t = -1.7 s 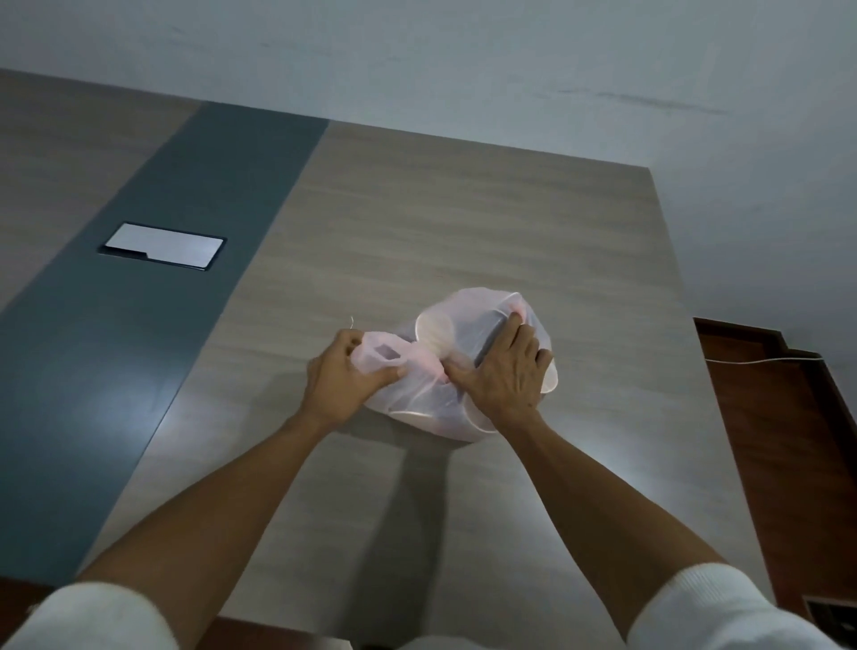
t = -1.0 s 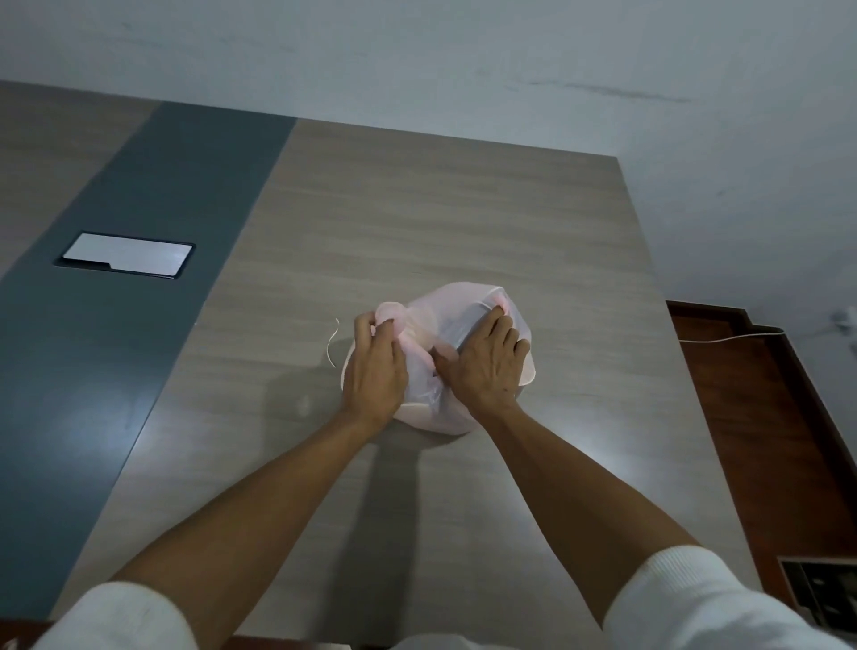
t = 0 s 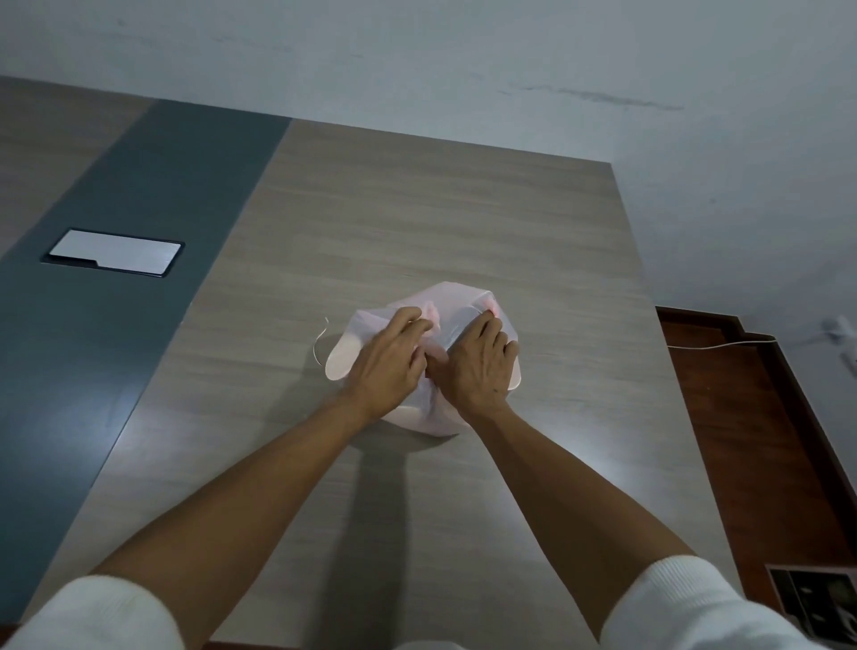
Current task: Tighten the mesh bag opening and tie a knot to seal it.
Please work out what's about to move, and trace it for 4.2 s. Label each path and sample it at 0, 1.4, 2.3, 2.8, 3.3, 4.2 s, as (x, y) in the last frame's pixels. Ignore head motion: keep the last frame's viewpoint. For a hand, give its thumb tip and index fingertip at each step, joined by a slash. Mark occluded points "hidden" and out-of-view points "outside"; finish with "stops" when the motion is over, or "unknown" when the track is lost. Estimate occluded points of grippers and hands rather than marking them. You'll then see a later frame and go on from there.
pink bag of paper cups: (426, 354) (438, 417) (429, 435) (424, 439) (424, 417) (404, 398)
left hand: (417, 350)/(425, 330) (425, 313)/(421, 318) (436, 357)/(440, 337) (426, 347)/(438, 346) (426, 341)/(441, 338) (405, 327)/(417, 340)
right hand: (425, 347)/(485, 316) (478, 310)/(483, 319) (461, 347)/(455, 333) (432, 361)/(441, 338) (443, 317)/(443, 329) (432, 336)/(434, 340)

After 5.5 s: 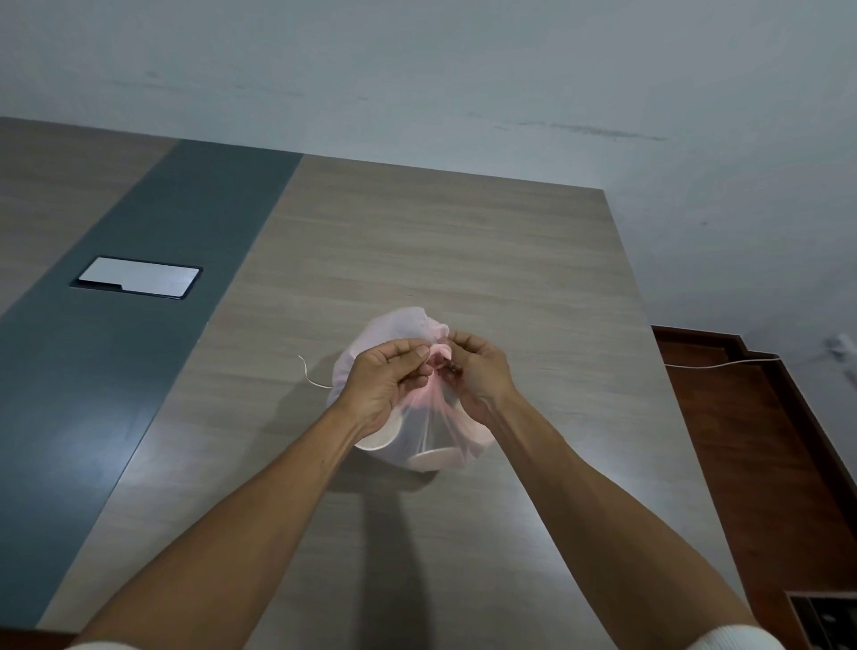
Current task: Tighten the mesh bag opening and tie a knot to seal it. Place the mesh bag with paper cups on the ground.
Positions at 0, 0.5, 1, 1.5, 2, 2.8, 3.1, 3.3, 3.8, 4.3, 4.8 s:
pink bag of paper cups: (418, 399) (414, 407) (417, 416) (418, 419) (406, 420) (411, 412) (415, 405) (440, 397) (630, 464) outside outside
left hand: (425, 356)/(427, 347) (420, 357)/(426, 343) (418, 361)/(410, 361) (419, 362)/(411, 368) (418, 355)/(406, 358) (355, 365)/(307, 366) (353, 383)/(379, 404) (382, 366)/(400, 386) (586, 406)/(581, 419) outside outside
right hand: (438, 349)/(437, 338) (423, 359)/(433, 340) (431, 342)/(428, 349) (442, 346)/(439, 340) (431, 361)/(439, 376) (462, 383)/(491, 366) (481, 391)/(495, 386) (511, 393)/(522, 391) (743, 519)/(749, 512) outside outside

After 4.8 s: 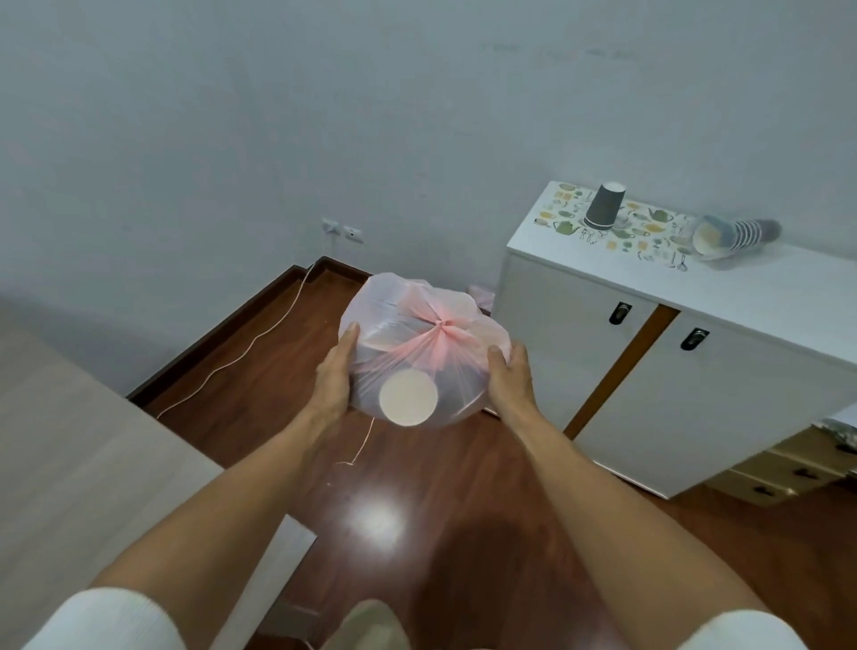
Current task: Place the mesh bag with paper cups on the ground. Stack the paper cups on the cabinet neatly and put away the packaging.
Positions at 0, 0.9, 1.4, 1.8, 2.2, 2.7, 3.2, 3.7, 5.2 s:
pink bag of paper cups: (422, 350) (399, 251) (403, 300) (415, 308) (425, 315) (430, 306) stops
clear plastic cup wrapper: (730, 237) (730, 237) (730, 237) (730, 237) (730, 237) (730, 237) (730, 237) (730, 237) (708, 235)
stack of gray paper cups: (724, 237) (724, 237) (724, 237) (724, 237) (724, 237) (724, 237) (724, 237) (724, 237) (700, 230)
stack of gray paper cups: (762, 232) (762, 232) (762, 232) (762, 232) (762, 232) (762, 232) (762, 232) (762, 232) (736, 237)
left hand: (362, 323)/(380, 339) (365, 248)/(373, 255) (379, 300)/(377, 306) unknown
right hand: (496, 349)/(502, 343) (436, 261)/(439, 258) (428, 309)/(433, 306) unknown

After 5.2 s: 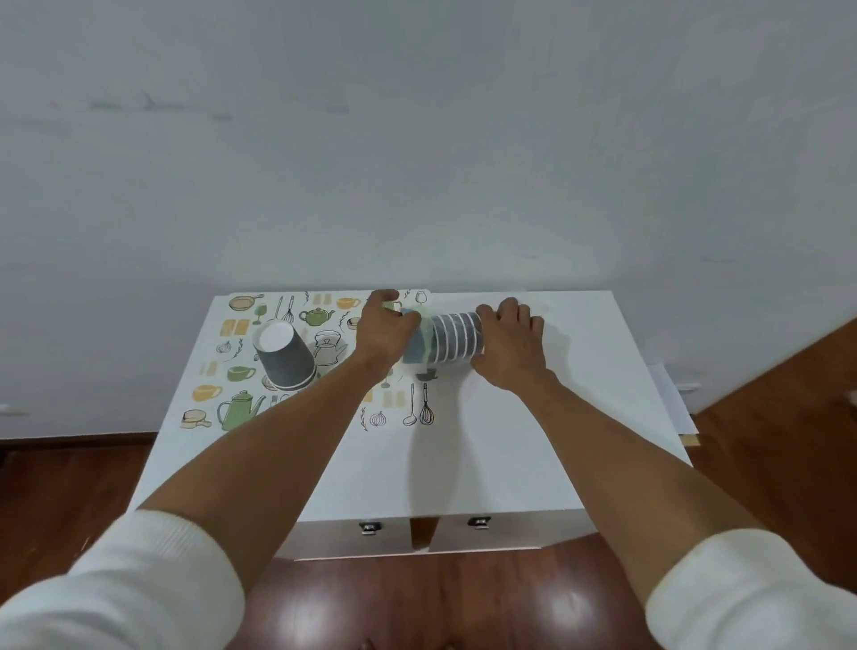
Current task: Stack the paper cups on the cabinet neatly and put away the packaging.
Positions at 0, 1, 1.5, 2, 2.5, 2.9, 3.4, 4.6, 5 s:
clear plastic cup wrapper: (442, 340) (460, 362) (434, 367) (440, 353) (392, 333) (373, 348) (367, 368) (413, 386) (395, 363)
stack of gray paper cups: (428, 340) (393, 360) (385, 368) (356, 323) (240, 292) (228, 333) (206, 356) (196, 392) (196, 392)
stack of gray paper cups: (475, 334) (463, 365) (437, 370) hidden hidden hidden hidden (358, 406) (269, 241)
left hand: (414, 317)/(400, 297) (374, 348)/(372, 325) (393, 392)/(400, 340) (352, 349)/(346, 299) (291, 307)/(242, 267) (285, 351)/(251, 309) (265, 366)/(223, 337) (359, 437)/(330, 399) (265, 298)/(248, 257)
right hand: (479, 360)/(484, 318) (526, 393)/(520, 344) (425, 404)/(414, 343) (433, 384)/(433, 327) (382, 371)/(385, 304) (355, 385)/(363, 321) (341, 409)/(360, 333) (432, 392)/(418, 380) (415, 381)/(418, 363)

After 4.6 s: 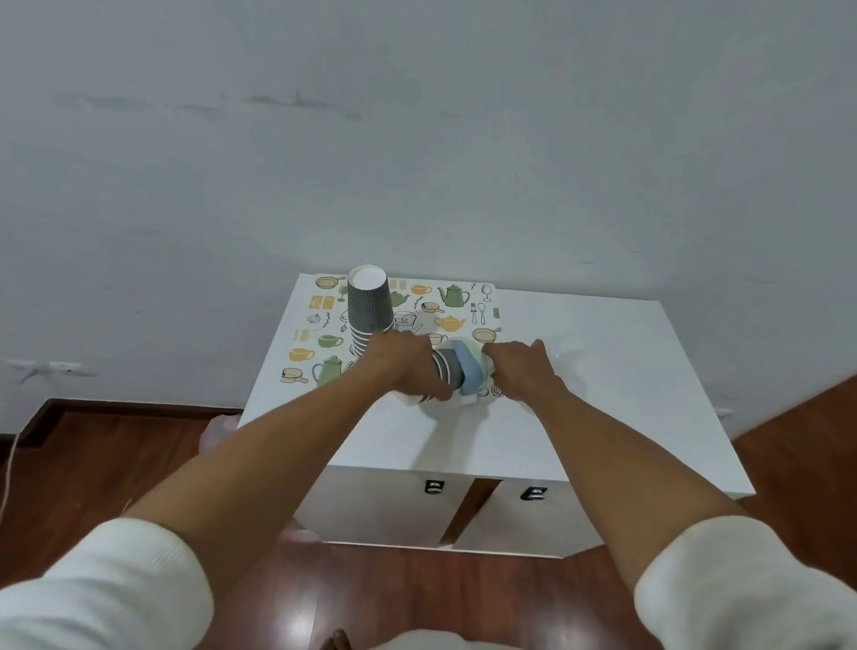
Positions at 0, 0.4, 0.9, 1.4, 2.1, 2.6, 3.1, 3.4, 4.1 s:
clear plastic cup wrapper: (478, 367) (464, 344) (453, 343) (434, 340) (434, 333) (431, 319) (387, 318) (362, 327) (206, 388)
stack of gray paper cups: (370, 310) (370, 310) (370, 310) (347, 310) (343, 296) (350, 294) stops
stack of gray paper cups: (446, 369) (413, 212) (363, 263) (349, 251) (333, 232) stops
single gray paper cup: (376, 338) (376, 338) (376, 338) (356, 335) (347, 313) stops
left hand: (449, 393)/(420, 362) (411, 254)/(392, 224) (385, 304)/(352, 264) (369, 286)/(336, 249) (346, 278)/(315, 261) (408, 303)/(410, 307) (359, 295)/(358, 294) (300, 322)/(314, 313) (188, 404)/(194, 375)
right hand: (504, 369)/(490, 358) (491, 357)/(492, 342) (479, 361)/(475, 344) (454, 360)/(454, 351) (443, 348)/(453, 342) (429, 300)/(427, 292) (401, 306)/(409, 292) (393, 314)/(380, 304) (209, 357)/(223, 363)

